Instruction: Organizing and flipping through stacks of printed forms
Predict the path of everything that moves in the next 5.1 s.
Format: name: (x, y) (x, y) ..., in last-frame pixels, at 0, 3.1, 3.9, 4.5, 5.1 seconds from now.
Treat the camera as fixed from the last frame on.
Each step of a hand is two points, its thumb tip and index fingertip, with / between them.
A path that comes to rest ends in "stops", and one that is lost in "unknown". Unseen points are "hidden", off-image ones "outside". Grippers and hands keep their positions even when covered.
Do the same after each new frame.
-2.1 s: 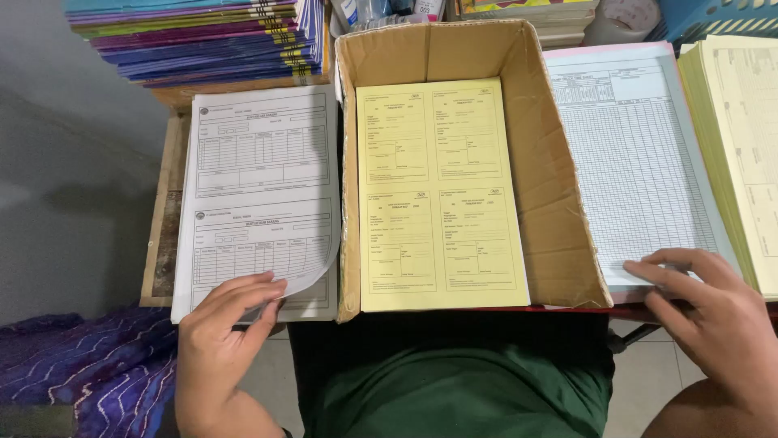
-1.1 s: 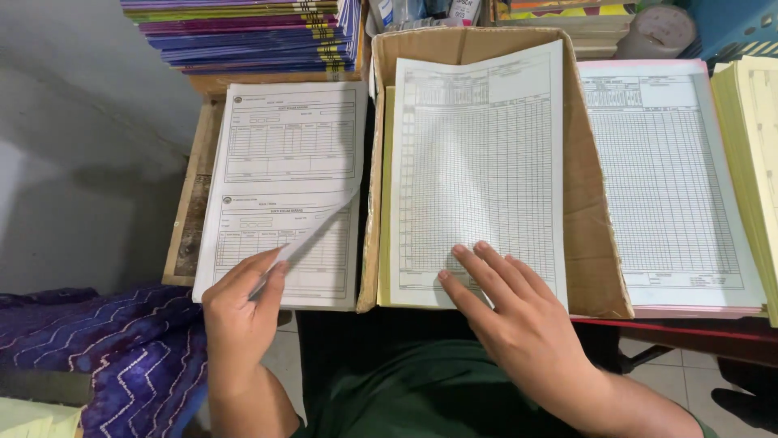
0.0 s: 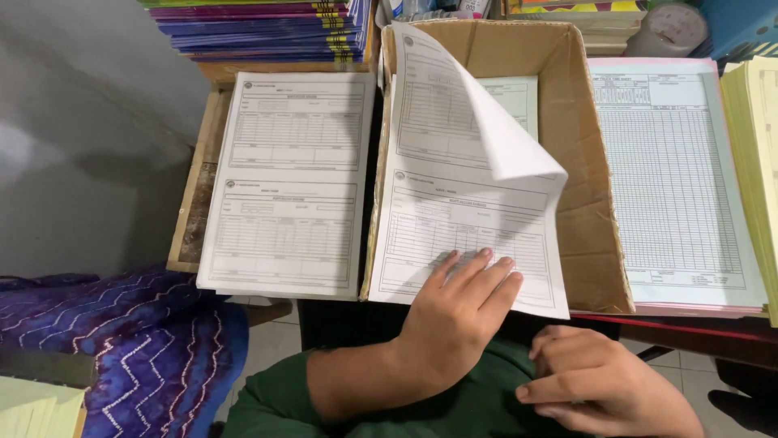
yellow form with crest: (766, 152) (762, 250) (466, 189) stops
left hand: (500, 290)/(515, 279) (322, 281)/(308, 231) (322, 282)/(308, 231) (323, 282)/(309, 232) (321, 291)/(316, 242)
right hand: (533, 406)/(518, 401) outside (441, 310)/(412, 284) (448, 308)/(428, 256) (678, 291)/(674, 262)

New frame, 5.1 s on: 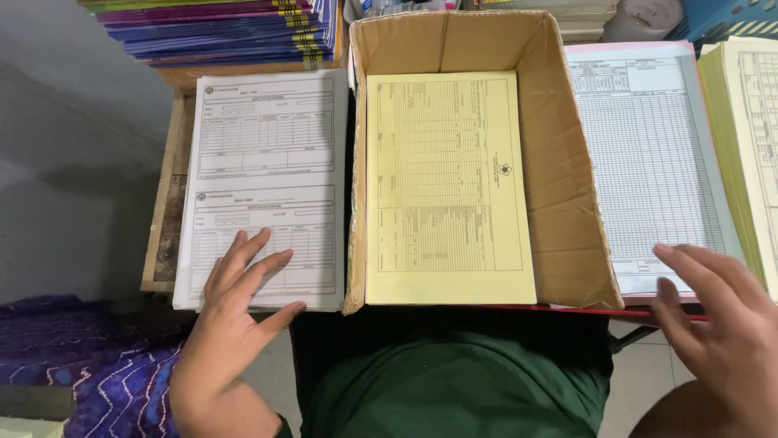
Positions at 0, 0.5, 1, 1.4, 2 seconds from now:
pale blue grid form: (644, 168) (644, 168) (650, 201) (569, 192) (442, 178)
white form with two tables: (263, 189) (263, 189) (266, 190) (264, 184) (248, 173)
left hand: (301, 306)/(292, 255) (288, 312)/(294, 288) (283, 301)/(299, 270) (229, 263)/(232, 292) (258, 300)/(251, 285)
right hand: (665, 282)/(661, 254) (670, 297)/(649, 270) (690, 271)/(675, 246) unknown

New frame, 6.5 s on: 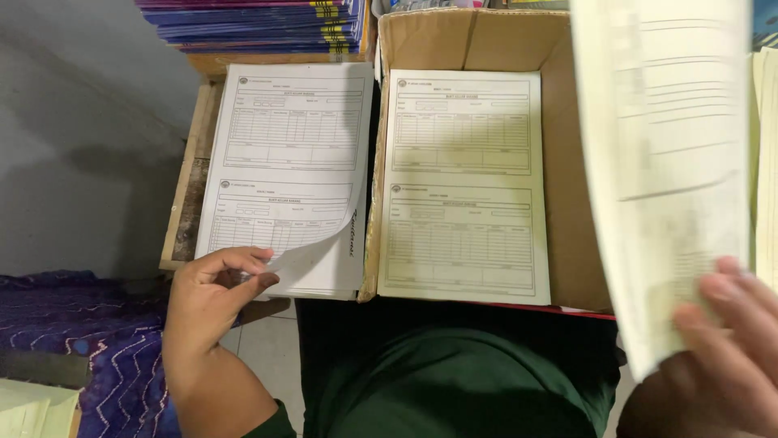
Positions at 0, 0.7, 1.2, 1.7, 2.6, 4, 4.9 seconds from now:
pale blue grid form: hidden (672, 178) (672, 178) (672, 178) (665, 176) hidden (460, 187)

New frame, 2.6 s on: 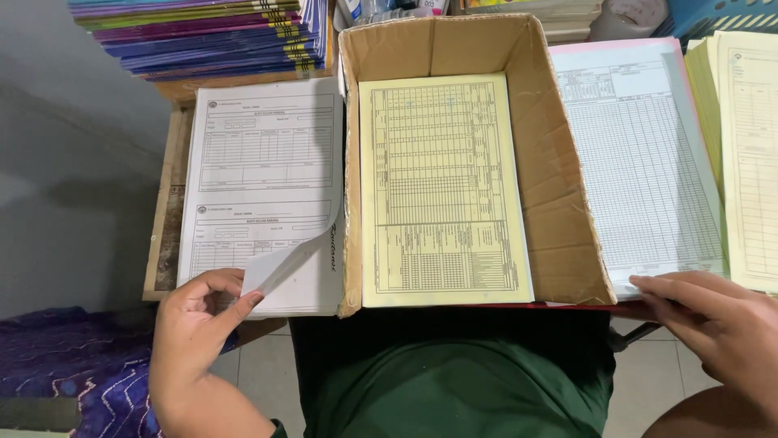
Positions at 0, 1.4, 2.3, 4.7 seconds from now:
pale blue grid form: (635, 168) hidden (440, 193) hidden
white form with two tables: (263, 197) (265, 200) (264, 198) (446, 192)
left hand: (256, 296)/(243, 299) (254, 295)/(240, 298) (253, 291)/(245, 287) (465, 315)/(480, 270)

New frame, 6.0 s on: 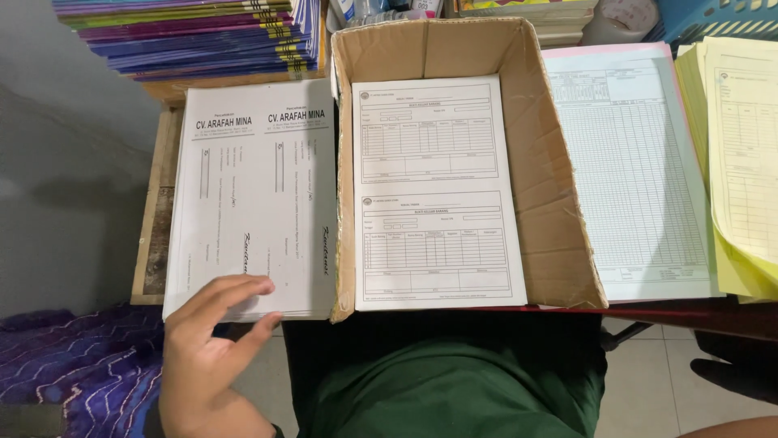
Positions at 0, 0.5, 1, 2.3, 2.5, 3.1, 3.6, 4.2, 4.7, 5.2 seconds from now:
yellow form with dark bar: hidden hidden (667, 142) (438, 245) (435, 237) (429, 193) stops
left hand: (278, 314)/(270, 287) (276, 292)/(264, 270) (282, 280)/(270, 259) (281, 277)/(268, 254) (282, 277)/(267, 254) (281, 275)/(269, 252) (282, 275)/(268, 251) (283, 277)/(269, 253) (278, 278)/(268, 260) (287, 333)/(282, 291)

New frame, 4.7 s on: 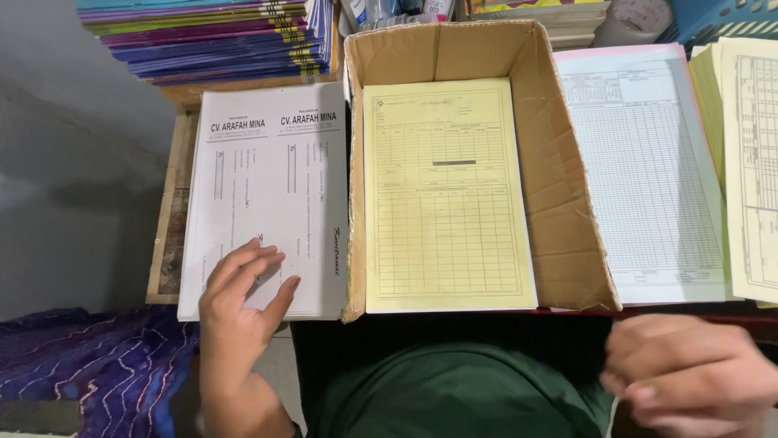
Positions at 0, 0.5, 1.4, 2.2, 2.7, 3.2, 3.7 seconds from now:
pale blue grid form: (638, 174) (638, 174) (638, 174) (644, 179) (668, 175) (449, 174) (435, 189)
white CV. Arafah Mina receipt sheet: (267, 198) (267, 198) (267, 198) (270, 200) (268, 200) (273, 200) (250, 172)
left hand: (292, 276)/(282, 259) (300, 331)/(296, 289) (301, 324)/(295, 290) (282, 319)/(287, 303) (278, 305)/(276, 292) (279, 297)/(271, 287) (204, 281)/(201, 280)
right hand: (642, 418)/(636, 397) (670, 306)/(647, 287) (700, 276)/(724, 248) (656, 295)/(633, 272) (723, 286)/(715, 257) (464, 316)/(448, 298) (431, 308)/(416, 292)

